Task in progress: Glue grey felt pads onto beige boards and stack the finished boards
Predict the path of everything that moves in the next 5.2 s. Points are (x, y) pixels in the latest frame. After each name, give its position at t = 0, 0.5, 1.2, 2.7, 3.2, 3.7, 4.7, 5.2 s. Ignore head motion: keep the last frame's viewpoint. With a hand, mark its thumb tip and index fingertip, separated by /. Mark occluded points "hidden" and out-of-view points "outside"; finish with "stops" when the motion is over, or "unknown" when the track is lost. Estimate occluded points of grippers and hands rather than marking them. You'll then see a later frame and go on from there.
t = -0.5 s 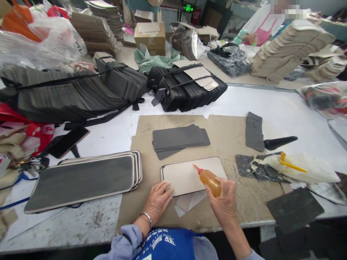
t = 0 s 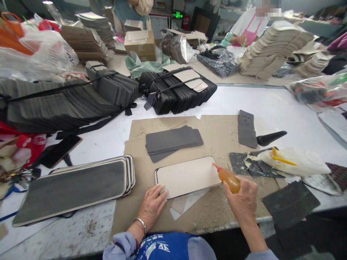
glue squeeze bottle with red nozzle: (229, 179) (198, 190) (229, 193) hidden (248, 197) (240, 184) (230, 150) (228, 151)
grey felt pad: (171, 139) (171, 139) (171, 139) hidden hidden (170, 139) (171, 137) (190, 150)
right hand: (225, 182)/(233, 176) (197, 193)/(204, 184) (223, 196)/(233, 191) unknown

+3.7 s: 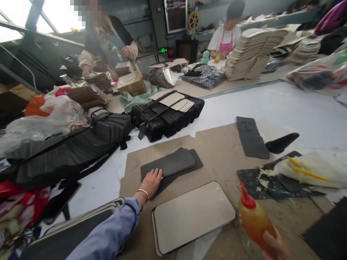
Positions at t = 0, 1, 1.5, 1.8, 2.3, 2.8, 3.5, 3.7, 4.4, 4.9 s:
glue squeeze bottle with red nozzle: (256, 220) (234, 169) stops
grey felt pad: (169, 164) (169, 162) (184, 181) outside outside (195, 257) (192, 214) (194, 214) (192, 215) (195, 213)
left hand: (161, 177)/(162, 171) (153, 175)/(158, 169) (151, 213)/(163, 198) outside outside (150, 244)/(151, 251) (160, 214)/(157, 223) (160, 214)/(157, 222) (159, 215)/(156, 224) (171, 223)/(170, 216)
right hand: (259, 227)/(252, 209) (224, 172)/(231, 167) (249, 209)/(229, 205) (241, 249)/(225, 242) outside (226, 235)/(227, 240) (217, 196)/(227, 203) stops

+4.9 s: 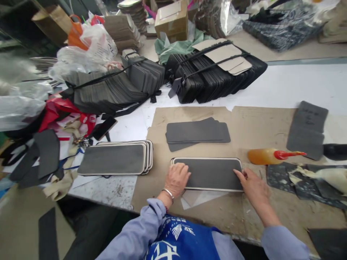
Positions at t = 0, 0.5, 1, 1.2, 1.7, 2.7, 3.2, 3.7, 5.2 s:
grey felt pad: (208, 174) (205, 173) (201, 174) (201, 173) (204, 174) (204, 179) (204, 182) (189, 178) (109, 159)
beige board: (208, 175) (208, 175) (208, 175) (208, 175) (205, 174) (204, 179) (203, 184) (188, 179) (109, 160)
left hand: (188, 172)/(187, 167) (199, 181)/(200, 167) (195, 179)/(200, 167) (195, 179)/(201, 167) (169, 179)/(170, 170) unknown
right hand: (235, 171)/(242, 179) (237, 170)/(243, 178) (215, 165)/(220, 152) (223, 164)/(229, 152) (243, 178)/(240, 173) (190, 210)/(185, 199) unknown

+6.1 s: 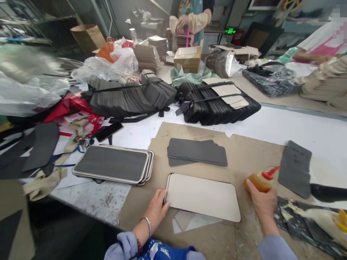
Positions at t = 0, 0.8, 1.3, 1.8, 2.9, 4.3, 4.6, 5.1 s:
glue squeeze bottle with red nozzle: (259, 181) (198, 221) (188, 199) (221, 213) (245, 235) (228, 236) (224, 235) (244, 247)
beige board: (202, 196) (202, 196) (202, 196) (202, 196) (202, 196) (202, 194) (208, 194) (218, 194)
left hand: (167, 203)/(170, 193) (189, 224)/(189, 218) (169, 208)/(175, 200) (168, 205)/(174, 200) (164, 202)/(168, 201) (171, 203)/(171, 204) (186, 202)/(181, 202) (208, 199)/(201, 198)
right hand: (247, 181)/(261, 184) (197, 227)/(211, 218) (187, 203)/(194, 196) (215, 213)/(228, 211) (234, 234)/(251, 236) (232, 238)/(237, 233) (228, 236)/(231, 231) (256, 252)/(246, 238)

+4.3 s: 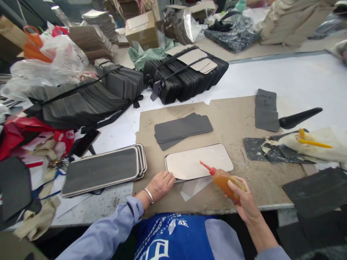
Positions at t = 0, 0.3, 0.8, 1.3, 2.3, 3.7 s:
glue squeeze bottle with red nozzle: (227, 183) (224, 184) (240, 185) (258, 177) (252, 172) (254, 175)
beige board: (198, 162) (203, 159) (215, 155) (216, 157) (260, 77) (210, 106)
left hand: (174, 180)/(174, 181) (184, 173)/(181, 175) (200, 162)/(194, 164) (190, 157)/(190, 162) (253, 63)/(247, 66) (181, 176)/(184, 169)
right hand: (229, 183)/(233, 178) (226, 183)/(228, 179) (249, 184)/(240, 179) (254, 181)/(255, 171) (245, 173)/(254, 172) (243, 174)/(254, 172)

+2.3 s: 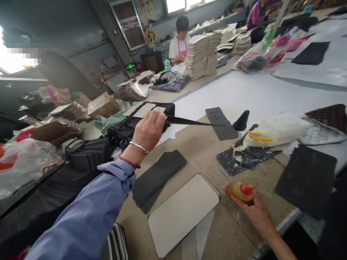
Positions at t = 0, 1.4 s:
beige board: (182, 120) (171, 145)
left hand: (164, 121)/(164, 121) (172, 245)/(174, 230)
right hand: (234, 198)/(242, 190) (229, 203)/(239, 193)

